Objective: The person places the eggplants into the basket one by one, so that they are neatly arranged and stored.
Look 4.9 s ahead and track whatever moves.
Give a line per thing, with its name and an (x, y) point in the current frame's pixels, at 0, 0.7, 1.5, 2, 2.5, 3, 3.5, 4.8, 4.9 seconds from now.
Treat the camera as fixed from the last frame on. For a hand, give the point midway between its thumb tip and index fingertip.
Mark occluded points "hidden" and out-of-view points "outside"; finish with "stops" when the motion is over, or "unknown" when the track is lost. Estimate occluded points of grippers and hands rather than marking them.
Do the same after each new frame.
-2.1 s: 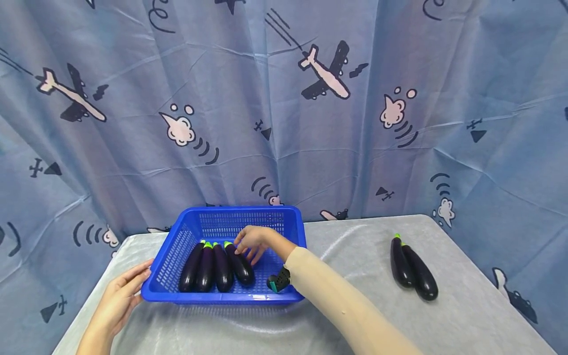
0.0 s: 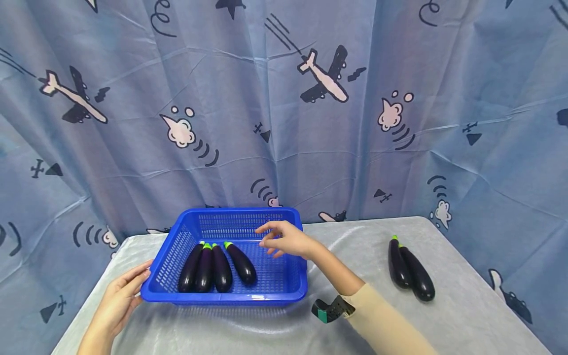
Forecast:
right hand: (269, 238) (290, 238) (327, 237) (355, 235) (378, 231) (400, 235) (404, 244) (397, 254) (397, 255)

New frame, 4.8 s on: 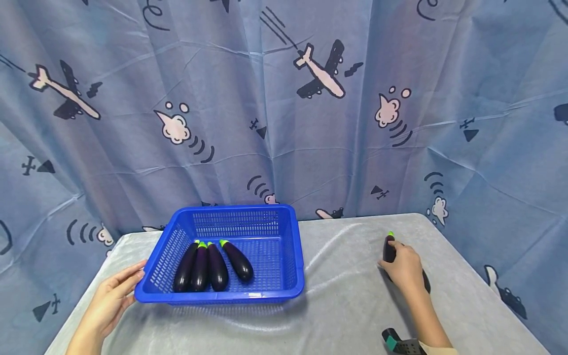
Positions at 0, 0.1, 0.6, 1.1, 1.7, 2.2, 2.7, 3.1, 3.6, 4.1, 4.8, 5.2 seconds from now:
dark purple eggplant: (390, 257) (390, 258) (383, 259) (379, 260) (376, 257) (370, 251) (363, 248) (359, 245) (349, 244) (339, 239) (320, 230) (312, 226)
right hand: (394, 251) (394, 252) (388, 248) (388, 248) (386, 247) (382, 241) (375, 238) (370, 236) (360, 236) (349, 232) (331, 222) (322, 218)

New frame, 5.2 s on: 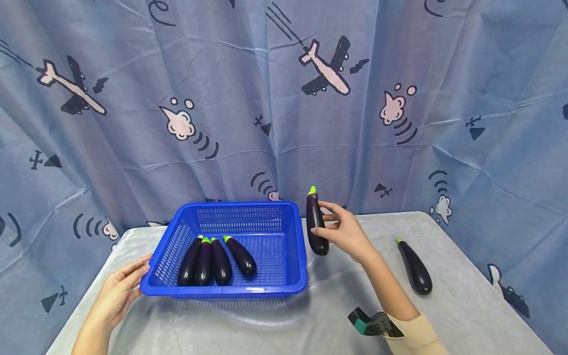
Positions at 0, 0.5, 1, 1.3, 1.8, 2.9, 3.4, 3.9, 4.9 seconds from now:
dark purple eggplant: (316, 223) (303, 220) (286, 221) (279, 220) (270, 223) (259, 242) (258, 246) (258, 250) (255, 255)
right hand: (325, 216) (312, 213) (295, 213) (287, 213) (277, 215) (265, 235) (263, 240) (263, 244) (261, 245)

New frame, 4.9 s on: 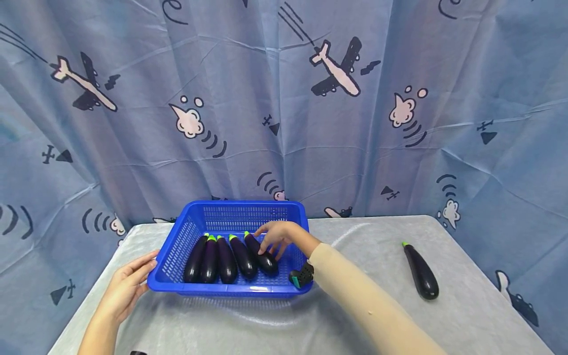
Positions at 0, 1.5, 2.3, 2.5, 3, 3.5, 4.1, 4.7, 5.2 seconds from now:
right hand: (266, 245) (280, 229) (300, 225) (309, 226) (336, 225) (363, 229) (392, 232) (416, 234) (431, 238)

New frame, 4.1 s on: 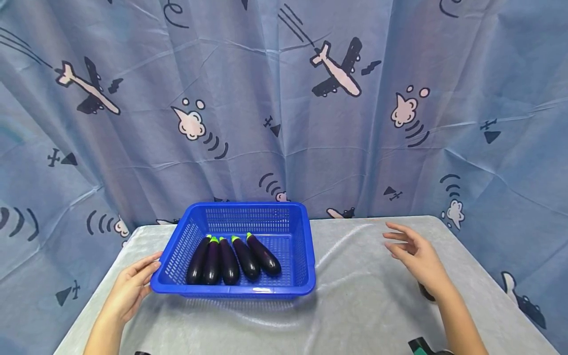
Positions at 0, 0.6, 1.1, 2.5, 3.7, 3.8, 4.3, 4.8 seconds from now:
dark purple eggplant: (426, 287) (426, 287) (426, 287) (422, 271) (413, 259) (412, 258) (399, 258) (389, 258)
right hand: (395, 233) (419, 234) (434, 239) (429, 256) (421, 245) (419, 244) (404, 244) (393, 246)

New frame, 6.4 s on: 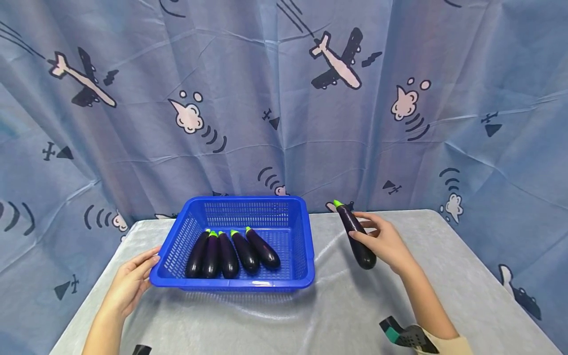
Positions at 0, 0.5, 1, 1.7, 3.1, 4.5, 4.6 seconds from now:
dark purple eggplant: (356, 236) (339, 228) (322, 223) (306, 220) (280, 225) (277, 242) (276, 242)
right hand: (361, 222) (345, 216) (328, 211) (314, 208) (286, 214) (279, 231) (279, 232)

